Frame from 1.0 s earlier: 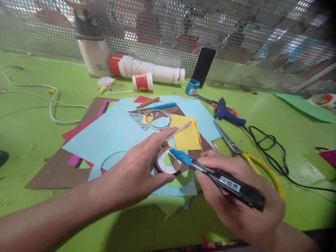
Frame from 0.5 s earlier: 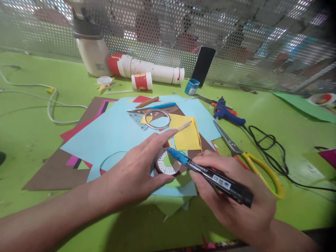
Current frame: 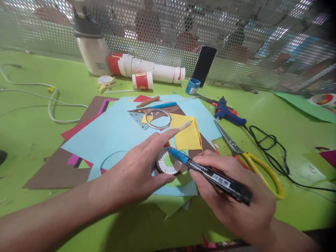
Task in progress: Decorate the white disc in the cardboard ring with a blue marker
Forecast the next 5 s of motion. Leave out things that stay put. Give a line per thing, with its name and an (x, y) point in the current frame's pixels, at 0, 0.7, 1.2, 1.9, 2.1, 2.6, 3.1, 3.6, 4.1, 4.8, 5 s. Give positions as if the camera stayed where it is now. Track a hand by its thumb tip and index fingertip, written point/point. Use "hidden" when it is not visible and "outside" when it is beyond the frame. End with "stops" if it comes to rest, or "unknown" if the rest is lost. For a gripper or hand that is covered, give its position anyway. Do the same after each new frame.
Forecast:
black marker with blue tip: (206, 173) (202, 174) (237, 166) (212, 154) (210, 152) (216, 148) (221, 160) (213, 163) (212, 162) (209, 164) (208, 166)
cardboard ring with white disc: (169, 161) (169, 161) (169, 160) (179, 165) (181, 166) (177, 165) (171, 158) stops
left hand: (171, 170)/(181, 131) (171, 169)/(183, 134) (171, 171)/(175, 127) (182, 187)/(184, 131) (177, 181)/(183, 138) (178, 179)/(183, 151) (179, 170)/(182, 149) (174, 173)/(178, 154) (172, 173)/(178, 156) (171, 171)/(177, 158) (172, 171)/(177, 158)
right hand: (193, 175)/(195, 166) (189, 175)/(190, 164) (214, 167)/(222, 147) (192, 160)/(193, 150) (193, 159)/(193, 151) (202, 152)/(198, 141) (207, 161)/(201, 153) (196, 167)/(193, 156) (196, 165)/(192, 155) (195, 167)/(192, 157) (194, 169)/(193, 158)

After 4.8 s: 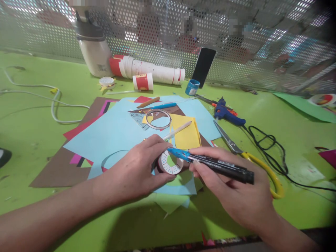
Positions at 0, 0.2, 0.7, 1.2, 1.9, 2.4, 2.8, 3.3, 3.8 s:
black marker with blue tip: (208, 162) (207, 164) (221, 165) (220, 166) (220, 165) (218, 165) (216, 164) (214, 167) (218, 165)
left hand: (171, 170)/(177, 157) (172, 170)/(176, 158) (175, 168)/(179, 152) (171, 170)/(179, 148) (173, 171)/(182, 152) stops
right hand: (194, 166)/(191, 156) (193, 168)/(192, 157) (203, 169)/(204, 154) (202, 165)/(203, 157) (202, 162)/(203, 154) (200, 164)/(200, 155) (199, 164)/(199, 155) (196, 168)/(197, 158) (201, 166)/(203, 155)

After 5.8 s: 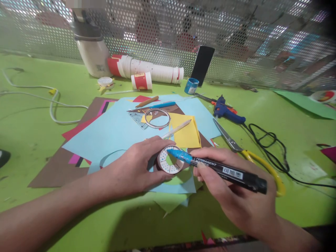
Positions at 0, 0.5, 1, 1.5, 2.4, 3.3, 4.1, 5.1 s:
black marker with blue tip: (213, 167) (209, 173) (218, 170) (218, 169) (216, 168) (214, 168) (211, 166) (222, 167)
right hand: (196, 167)/(193, 159) (193, 172)/(190, 160) (198, 170)/(199, 159) (201, 168)/(198, 159) (198, 168)/(198, 158) (196, 166)/(194, 159) (193, 165)/(192, 157) (203, 163)/(202, 156)

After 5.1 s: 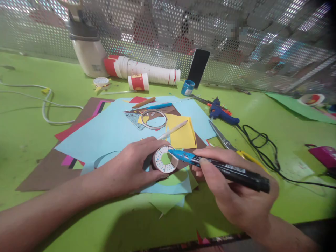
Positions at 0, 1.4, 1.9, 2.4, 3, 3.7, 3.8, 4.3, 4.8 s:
black marker with blue tip: (215, 167) (199, 71) (196, 80) (203, 74) (216, 115) (234, 108) (233, 108) (227, 109) (227, 110)
cardboard ring with white disc: (166, 159) hidden hidden (162, 161) (168, 164) stops
small blue paint jar: (188, 87) (188, 87) (188, 87) (194, 80) (206, 122) stops
right hand: (198, 163)/(197, 156) (192, 70)/(195, 70) (189, 79)/(192, 79) (196, 72)/(198, 71) (210, 111)/(209, 107) (240, 97)/(235, 103) (238, 98)/(233, 103) (228, 101)/(224, 105) (235, 99)/(232, 110)

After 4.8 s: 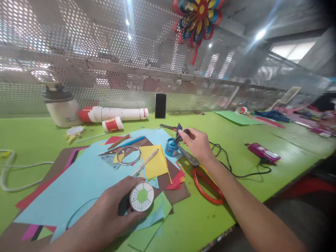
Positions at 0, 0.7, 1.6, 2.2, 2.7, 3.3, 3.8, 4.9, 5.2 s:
black marker with blue tip: (180, 138) (177, 145) (173, 156) (177, 159) (169, 162) (173, 178) (170, 184) (167, 187) (165, 193)
right hand: (181, 130)/(183, 137) (192, 124)/(190, 139) (186, 136)/(180, 147) (183, 154)/(185, 154) (180, 152)/(168, 158) (160, 182)/(161, 179) (158, 189)/(157, 185) (156, 190)/(153, 186) (155, 198)/(149, 191)

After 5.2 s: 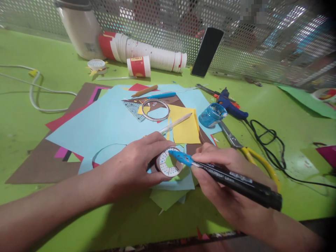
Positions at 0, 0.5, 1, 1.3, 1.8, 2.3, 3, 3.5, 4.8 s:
black marker with blue tip: (218, 174) (244, 175) (228, 172) (225, 170) (223, 170) (220, 178) (248, 180) (247, 184) (227, 175)
right hand: (194, 171)/(194, 163) (209, 167)/(213, 157) (201, 163)/(202, 160) (201, 163)/(199, 159) (200, 164)/(199, 161) (184, 168)/(199, 183) (202, 169)/(209, 186) (208, 171)/(210, 161) (200, 164)/(202, 162)

